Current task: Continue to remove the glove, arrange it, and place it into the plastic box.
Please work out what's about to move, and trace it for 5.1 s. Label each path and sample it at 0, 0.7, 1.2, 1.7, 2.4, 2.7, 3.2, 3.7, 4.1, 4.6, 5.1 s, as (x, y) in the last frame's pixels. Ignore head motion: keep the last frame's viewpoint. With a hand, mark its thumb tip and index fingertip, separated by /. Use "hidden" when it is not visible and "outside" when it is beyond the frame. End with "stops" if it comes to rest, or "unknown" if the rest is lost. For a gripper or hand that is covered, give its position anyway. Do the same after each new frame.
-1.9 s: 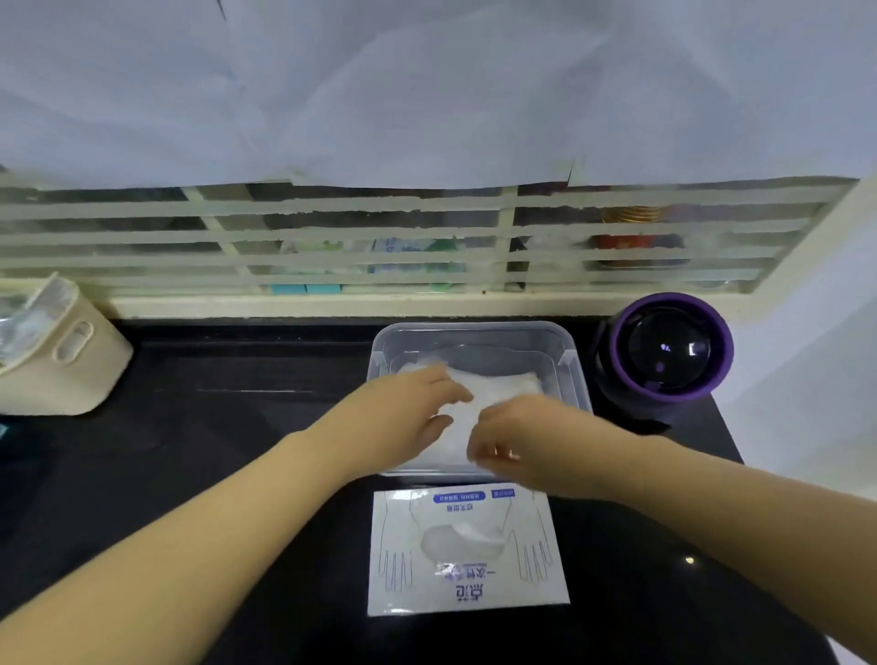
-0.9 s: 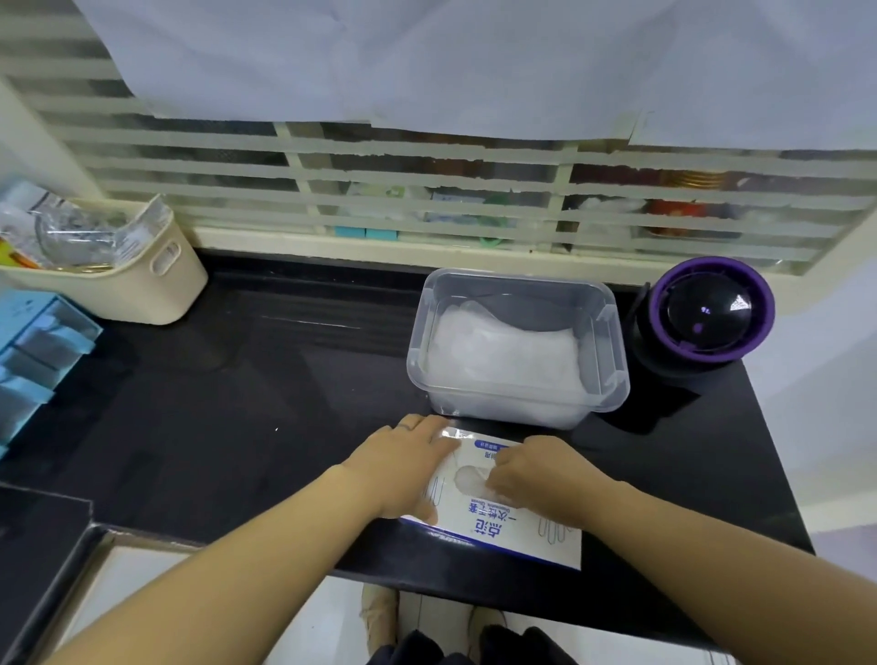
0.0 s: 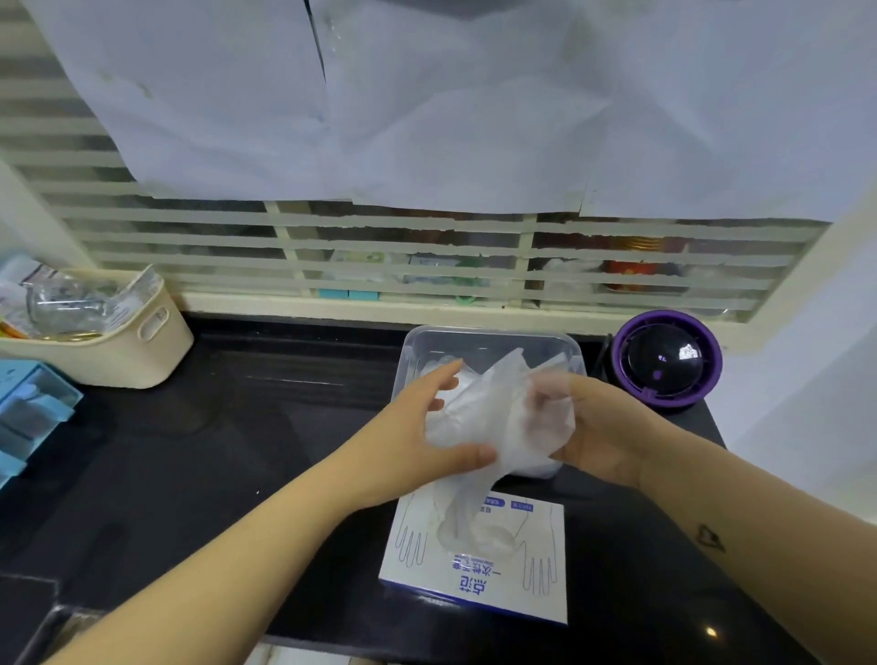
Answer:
clear disposable glove: (496, 425) (463, 394) (475, 382) (486, 390) (481, 416) (483, 405) hidden hidden hidden hidden hidden
clear disposable glove: hidden hidden hidden hidden hidden hidden hidden hidden (484, 504) (498, 408) (494, 418)
left hand: (500, 453)/(468, 353) (485, 320)/(486, 338) (450, 252)/(448, 258) (472, 411)/(486, 392) (480, 400)/(454, 370) (474, 381)/(471, 363) (460, 514)/(482, 480) (434, 575)/(454, 477) (439, 585)/(464, 487) (456, 510)/(436, 505) (496, 352)/(516, 339)
right hand: (518, 394)/(506, 397) (538, 286)/(528, 299) (519, 348)/(530, 356) (517, 355)/(507, 340) (504, 455)/(488, 386) (487, 413)/(478, 373) (477, 531)/(445, 515) (475, 527)/(481, 536) (479, 444)/(476, 449) (537, 383)/(528, 386) (489, 367)/(464, 377)

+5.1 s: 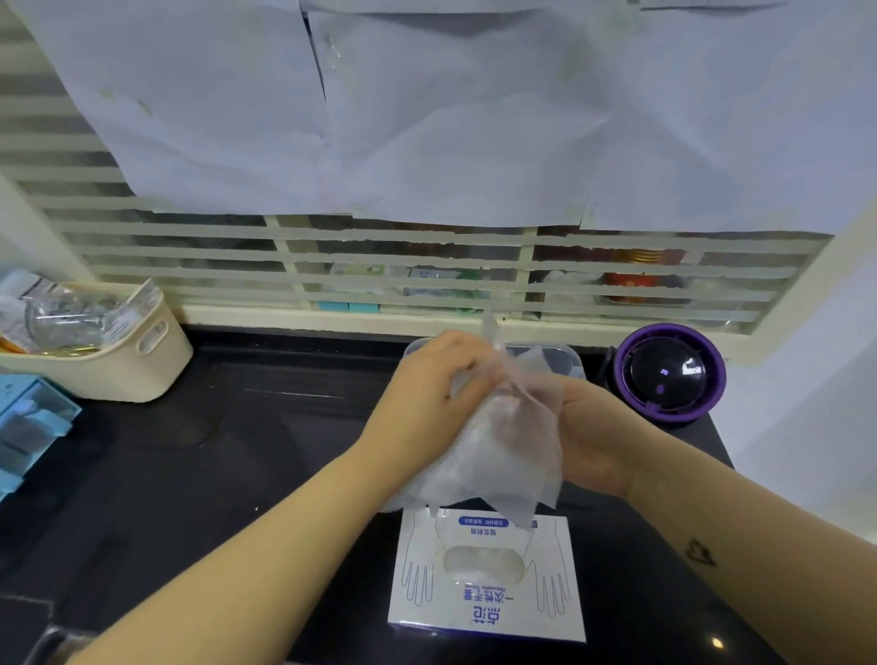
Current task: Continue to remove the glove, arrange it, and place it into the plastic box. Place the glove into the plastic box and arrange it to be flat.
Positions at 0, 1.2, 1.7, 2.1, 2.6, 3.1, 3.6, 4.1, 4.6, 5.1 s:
clear disposable glove: (496, 439) (479, 383) (491, 410) (491, 424) (485, 426) hidden hidden hidden hidden hidden
clear disposable glove: hidden (377, 473) (379, 399) (377, 417) (371, 414) (462, 345) (475, 350) (464, 395) (496, 413) (485, 428)
left hand: (497, 371)/(517, 358) (443, 404)/(452, 412) (466, 416)/(485, 403) (469, 436)/(462, 428) (481, 409)/(469, 396) (502, 276)/(507, 255) (457, 279)/(456, 281) (452, 281)/(468, 269) (475, 427)/(498, 411) (474, 434)/(487, 401)
right hand: (491, 386)/(465, 396) (520, 396)/(498, 398) (532, 401)/(517, 392) (529, 427)/(521, 421) (500, 464)/(502, 399) (471, 305)/(472, 307) (526, 336)/(526, 349) (535, 403)/(542, 412) (543, 395)/(542, 366) (488, 467)/(496, 393)

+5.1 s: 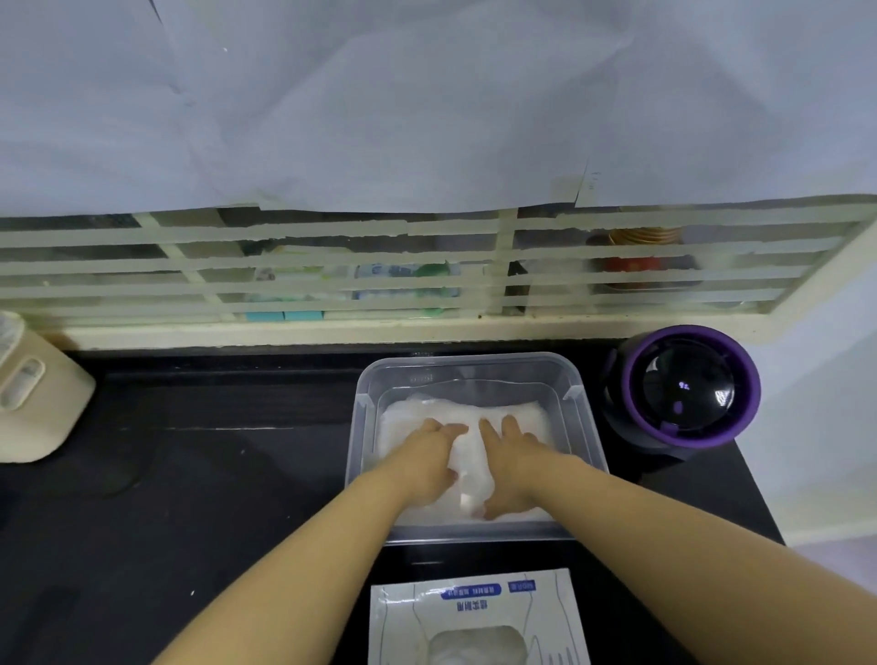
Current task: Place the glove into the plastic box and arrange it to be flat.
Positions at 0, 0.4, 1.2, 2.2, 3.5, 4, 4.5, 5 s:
clear disposable glove: hidden hidden hidden (490, 572) (555, 454) (530, 485) (515, 415) (505, 368)
clear disposable glove: hidden hidden hidden (438, 573) (262, 552) (425, 622) (433, 601) (361, 589)
left hand: (453, 468)/(465, 420) (447, 437)/(441, 399) outside/(435, 560) (466, 659)/(473, 618) (392, 422)/(382, 494) (417, 328)/(543, 426) (443, 401)/(456, 423) (389, 440)/(409, 436)
right hand: (473, 512)/(477, 411) (484, 491)/(477, 409) (473, 653)/(462, 633) (534, 501)/(512, 511) (597, 399)/(538, 380) (554, 423)/(517, 420) (584, 405)/(492, 414) (523, 314)/(466, 297)

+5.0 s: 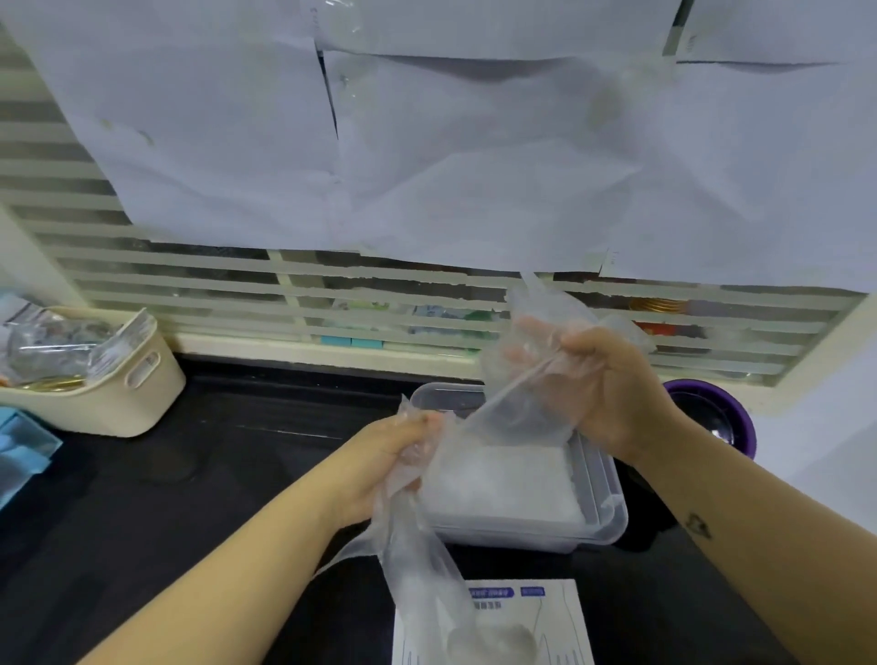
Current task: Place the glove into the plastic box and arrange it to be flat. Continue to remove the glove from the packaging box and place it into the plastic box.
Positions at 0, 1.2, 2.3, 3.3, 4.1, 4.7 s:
clear disposable glove: (541, 370) (506, 453) (510, 482) hidden hidden hidden
clear disposable glove: (411, 542) (377, 451) (393, 461) (485, 432) (500, 459) (492, 480)
left hand: (444, 428)/(459, 428) (469, 463)/(475, 460) (496, 422)/(488, 408) (475, 343)/(474, 349) (493, 474)/(504, 450) (472, 451)/(471, 425)
right hand: (556, 339)/(514, 324) (540, 432)/(545, 384) (503, 448)/(503, 421) (527, 387)/(515, 346) (539, 425)/(533, 409) (494, 527)/(505, 444)

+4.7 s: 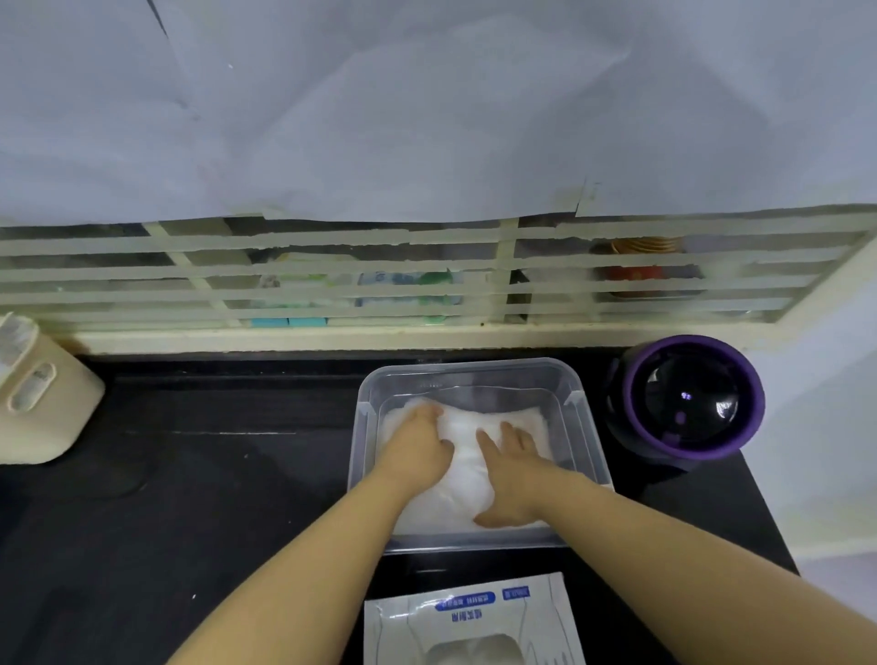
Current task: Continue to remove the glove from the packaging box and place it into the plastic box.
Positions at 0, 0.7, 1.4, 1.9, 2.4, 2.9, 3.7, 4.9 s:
white cardboard glove box: (471, 631) (471, 631) (479, 647) (476, 650) (476, 639) stops
clear disposable glove: (466, 466) (477, 490) hidden hidden hidden hidden hidden hidden
clear disposable glove: hidden hidden hidden (488, 659) (496, 559) (461, 507) (467, 444) (465, 487)
left hand: (441, 435)/(439, 403) (422, 488)/(453, 476) outside/(444, 577) outside/(441, 611) (444, 480)/(460, 477) (389, 411)/(402, 422) (460, 439)/(481, 417) (469, 442)/(477, 408)
right hand: (472, 519)/(479, 421) (466, 593)/(453, 583) outside (523, 506)/(507, 537) (544, 537)/(518, 544) (537, 478)/(505, 417) (521, 411)/(508, 385) (472, 480)/(464, 455)

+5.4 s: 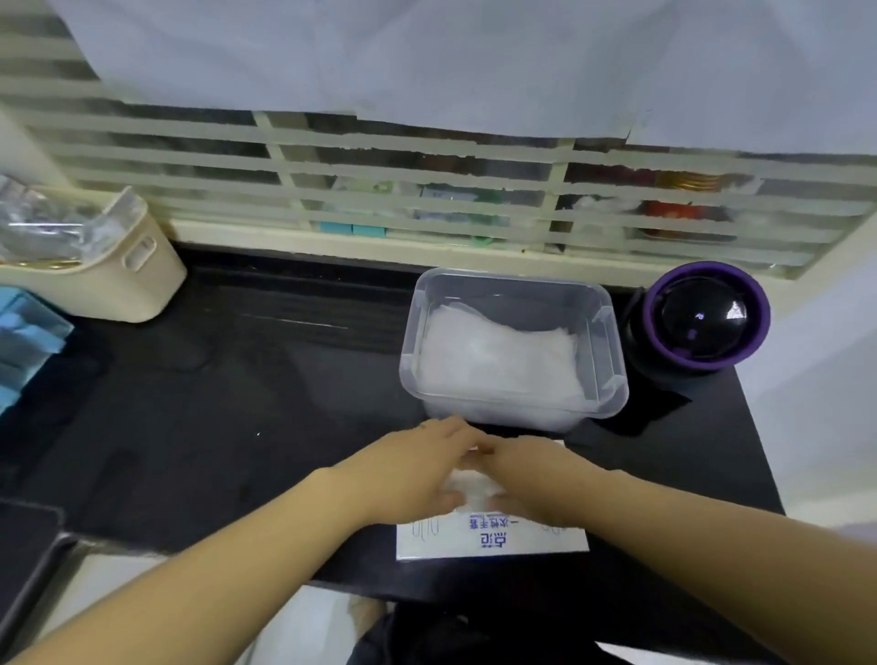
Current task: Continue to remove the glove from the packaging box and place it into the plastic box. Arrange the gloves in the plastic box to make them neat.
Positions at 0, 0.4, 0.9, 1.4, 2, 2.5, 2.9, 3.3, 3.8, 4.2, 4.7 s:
clear disposable glove: hidden (483, 473) (495, 420) (477, 367) (481, 328) (507, 354) (499, 364) (496, 367) (517, 345) hidden hidden
left hand: (469, 490)/(496, 438) (441, 542)/(463, 445) (470, 378)/(488, 376) (430, 328)/(460, 329) (367, 260)/(343, 229) (493, 379)/(510, 348) (494, 360)/(502, 333) (483, 350)/(474, 328) (490, 331)/(510, 325) (468, 495)/(480, 449) (435, 557)/(464, 440)
right hand: (473, 488)/(445, 453) (492, 402)/(486, 408) (523, 363)/(508, 382) (578, 309)/(500, 363) (562, 332)/(534, 307) (557, 338)/(539, 310) (504, 399)/(509, 339) (506, 405)/(521, 331) (497, 396)/(487, 395) (477, 499)/(455, 487) (472, 487)/(474, 491)

